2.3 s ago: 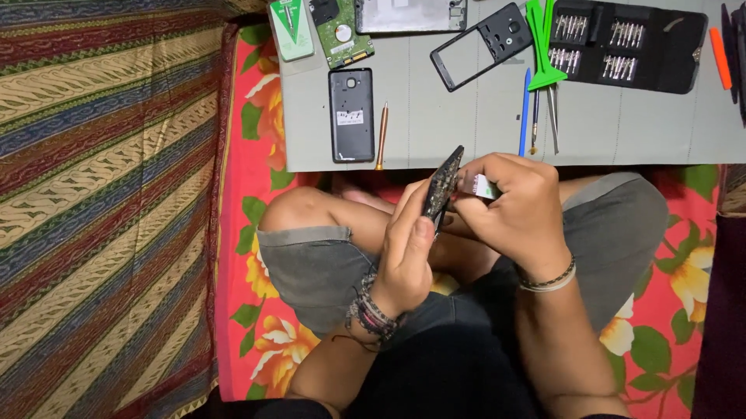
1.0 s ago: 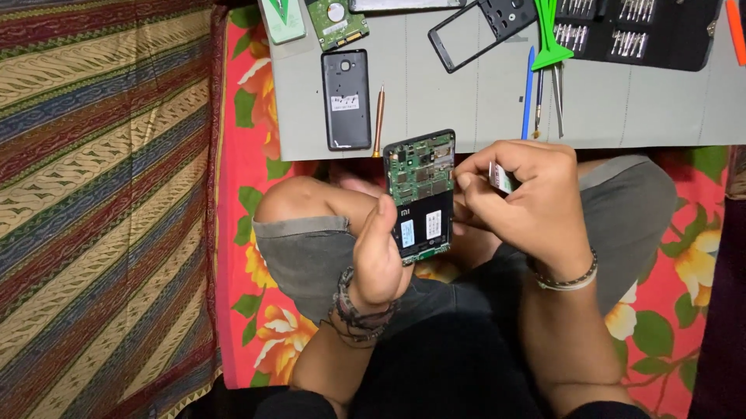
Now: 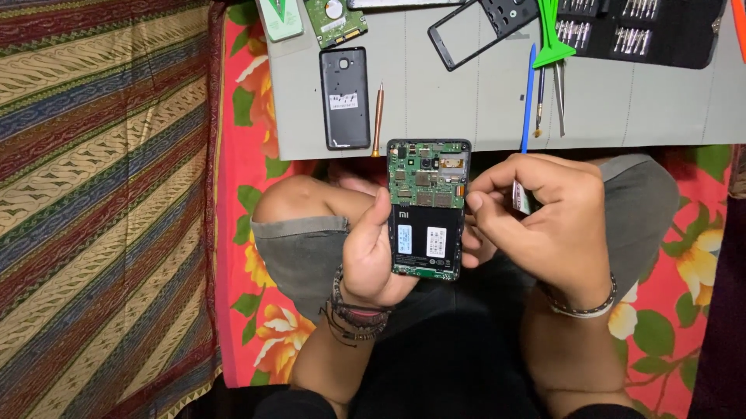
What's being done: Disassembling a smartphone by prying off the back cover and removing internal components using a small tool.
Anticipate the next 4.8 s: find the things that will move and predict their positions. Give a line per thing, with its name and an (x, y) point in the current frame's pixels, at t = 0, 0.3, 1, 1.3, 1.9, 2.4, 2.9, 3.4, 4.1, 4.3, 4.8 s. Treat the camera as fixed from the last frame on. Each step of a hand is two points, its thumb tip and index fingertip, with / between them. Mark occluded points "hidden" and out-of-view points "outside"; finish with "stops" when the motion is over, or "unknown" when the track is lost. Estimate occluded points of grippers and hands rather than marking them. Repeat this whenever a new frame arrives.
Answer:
opened smartphone with exposed circuit board: (428, 208) (430, 210) (436, 211) (436, 214) (434, 215) (443, 211) (458, 204) (447, 205) (437, 217) (438, 218) (441, 224)
small flat metal prying blade: (520, 198) (522, 200) (520, 196) (521, 197) (523, 201) (512, 209) (507, 207) (522, 203) (553, 207) (550, 208) (517, 200)
left hand: (380, 189)/(455, 191) (383, 191)/(456, 189) (394, 212)/(437, 200) (397, 219)/(436, 199) (394, 222)/(435, 199) (420, 240)/(458, 191) (439, 243)/(464, 179) (423, 228)/(452, 178) (386, 194)/(466, 198) (387, 193)/(464, 193) (394, 193)/(468, 204)
right hand: (480, 203)/(481, 196) (479, 205)/(482, 200) (482, 205)/(486, 203) (482, 208)/(484, 203) (475, 206)/(482, 209) (478, 204)/(479, 195) (480, 208)/(483, 196) (488, 198)/(481, 189) (486, 214)/(485, 205) (486, 216)/(485, 204) (522, 213)/(496, 189)

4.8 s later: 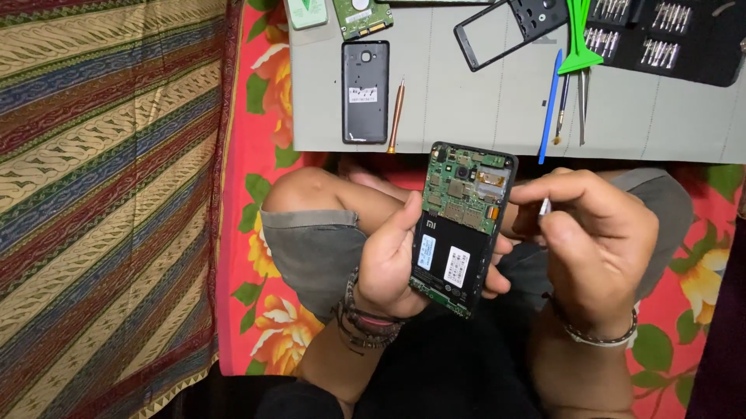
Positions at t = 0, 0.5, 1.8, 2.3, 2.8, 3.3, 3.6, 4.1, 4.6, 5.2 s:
opened smartphone with exposed circuit board: (460, 227) (453, 217) (451, 220) (450, 223) (458, 222) (459, 223) (460, 223) (461, 223) (477, 218) (491, 221)
small flat metal prying blade: (545, 208) (546, 212) (534, 211) (561, 218) (565, 220) (564, 220) (564, 221) (558, 224) (538, 227) (541, 225)
left hand: (413, 192)/(490, 209) (400, 211)/(480, 206) (408, 231)/(464, 203) (400, 209)/(477, 203) (413, 228)/(455, 200) (417, 230)/(452, 203) (416, 230)/(456, 207) (425, 238)/(467, 199) (445, 262)/(481, 197) (461, 268)/(489, 202)
right hand: (551, 222)/(523, 195) (524, 206)/(540, 183) (509, 212)/(531, 191) (505, 225)/(521, 190) (508, 212)/(514, 197) (509, 212)/(515, 197) (506, 213)/(517, 198) (503, 213)/(514, 194) (497, 220)/(512, 212) (510, 217)/(515, 213)

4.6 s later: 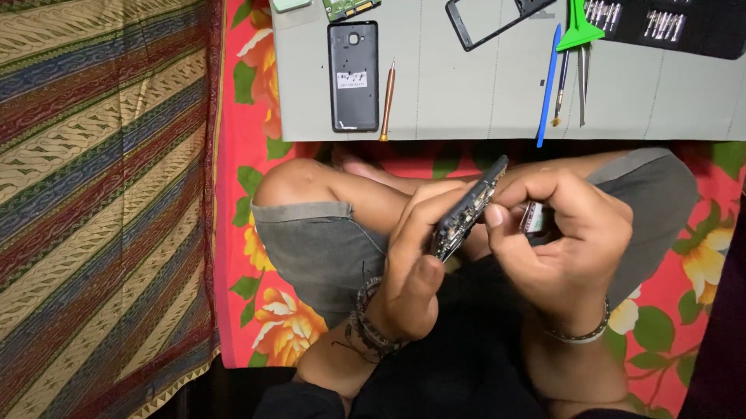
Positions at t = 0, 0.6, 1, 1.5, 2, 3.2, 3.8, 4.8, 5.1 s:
opened smartphone with exposed circuit board: (469, 211) (484, 212) (482, 208) (493, 200) (502, 204) (468, 217) (475, 223) stops
small flat metal prying blade: (533, 218) (536, 215) (531, 218) (541, 206) (538, 209) (584, 202) (582, 214) (585, 214) (590, 217)
left hand: (436, 258)/(472, 188) (452, 263)/(481, 193) (449, 263)/(472, 188) (469, 256)/(483, 183) (486, 253)/(491, 185) (415, 203)/(487, 196) (426, 222)/(466, 208) (424, 219)/(468, 199) (418, 217)/(451, 223)
right hand: (491, 211)/(506, 202) (504, 208)/(509, 204) (498, 209)/(507, 194) (509, 198)/(517, 193) (507, 188)/(523, 194) (519, 208)/(522, 183) (518, 220)/(526, 202) stops

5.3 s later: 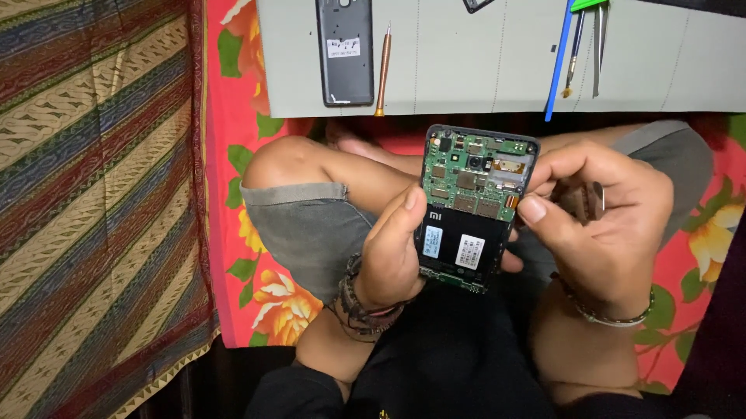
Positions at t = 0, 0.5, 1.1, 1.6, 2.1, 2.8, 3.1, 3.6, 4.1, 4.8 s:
small flat metal prying blade: (600, 199) (604, 204) (573, 187) (582, 187) (581, 178) (579, 181) (572, 185) (571, 183) (562, 186) (570, 187)
left hand: (416, 196)/(456, 190) (417, 195)/(456, 192) (439, 215)/(493, 180) (433, 212)/(491, 195) (436, 210)/(491, 207) (425, 193)/(498, 192) (430, 207)/(487, 195) (428, 214)/(458, 202) (429, 199)/(496, 200) (429, 207)/(493, 199)
right hand: (524, 205)/(529, 187) (522, 200)/(532, 182) (516, 187)/(525, 171) (522, 191)/(528, 173) (529, 198)/(535, 192) (526, 202)/(527, 188) (527, 202)/(533, 194) stops

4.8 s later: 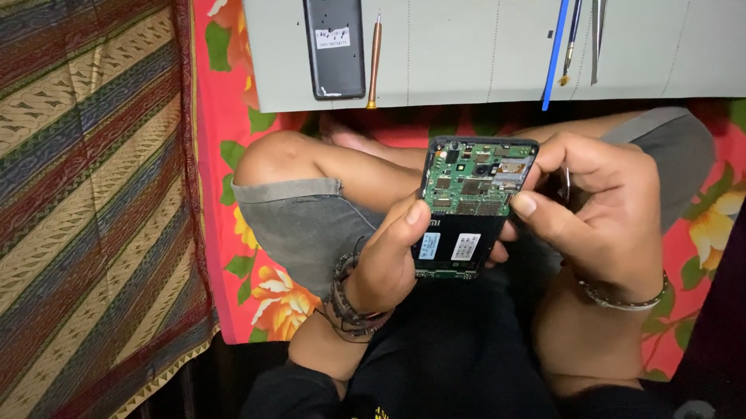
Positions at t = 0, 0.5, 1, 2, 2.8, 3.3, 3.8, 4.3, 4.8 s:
small flat metal prying blade: (567, 180) (582, 188) (562, 180) (554, 181) (562, 183) (563, 181) (564, 184) (560, 194) (562, 196)
left hand: (423, 204)/(488, 193) (418, 185)/(497, 202) (424, 208)/(487, 190) (419, 201)/(485, 195) (416, 192)/(494, 192) (419, 198)/(493, 202) (424, 205)/(492, 197) (434, 218)/(491, 205) (432, 216)/(493, 200)
right hand: (519, 201)/(524, 190) (525, 212)/(528, 206) (523, 196)/(521, 183) (517, 197)/(517, 184) (521, 206)/(522, 196) (520, 204)/(527, 190) (526, 209)/(535, 189) (524, 209)/(535, 196) (529, 209)/(528, 201)

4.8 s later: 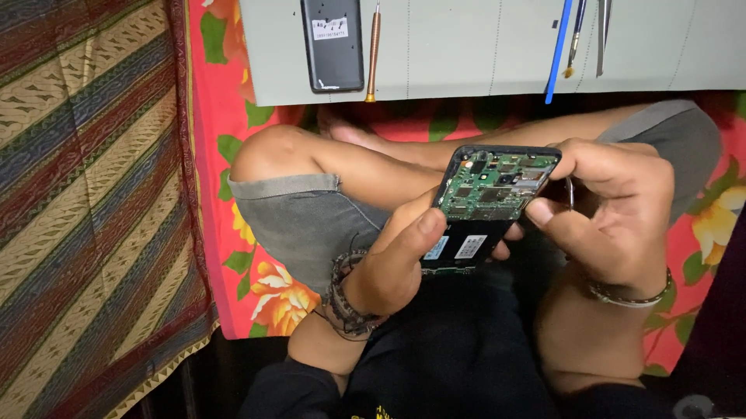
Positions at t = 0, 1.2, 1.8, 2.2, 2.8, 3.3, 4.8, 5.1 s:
opened smartphone with exposed circuit board: (486, 208) (476, 200) (464, 183) (441, 175) (451, 178) (455, 179) (440, 207) (446, 196)
small flat metal prying blade: (570, 193) (570, 193) (565, 184) (537, 171) (492, 161) (489, 162) (461, 169) (502, 174)
left hand: (436, 214)/(498, 197) (424, 172)/(506, 188) (415, 187)/(486, 169) (418, 215)/(449, 137) (448, 241)/(439, 132) (455, 244)/(447, 130) (469, 268)/(428, 161) (454, 265)/(424, 154)
right hand: (536, 206)/(535, 198) (530, 207)/(532, 190) (551, 202)/(540, 141) (527, 191)/(542, 151) (498, 171)/(496, 143) (494, 172)/(493, 141) (476, 192)/(474, 159) (498, 190)/(499, 149)

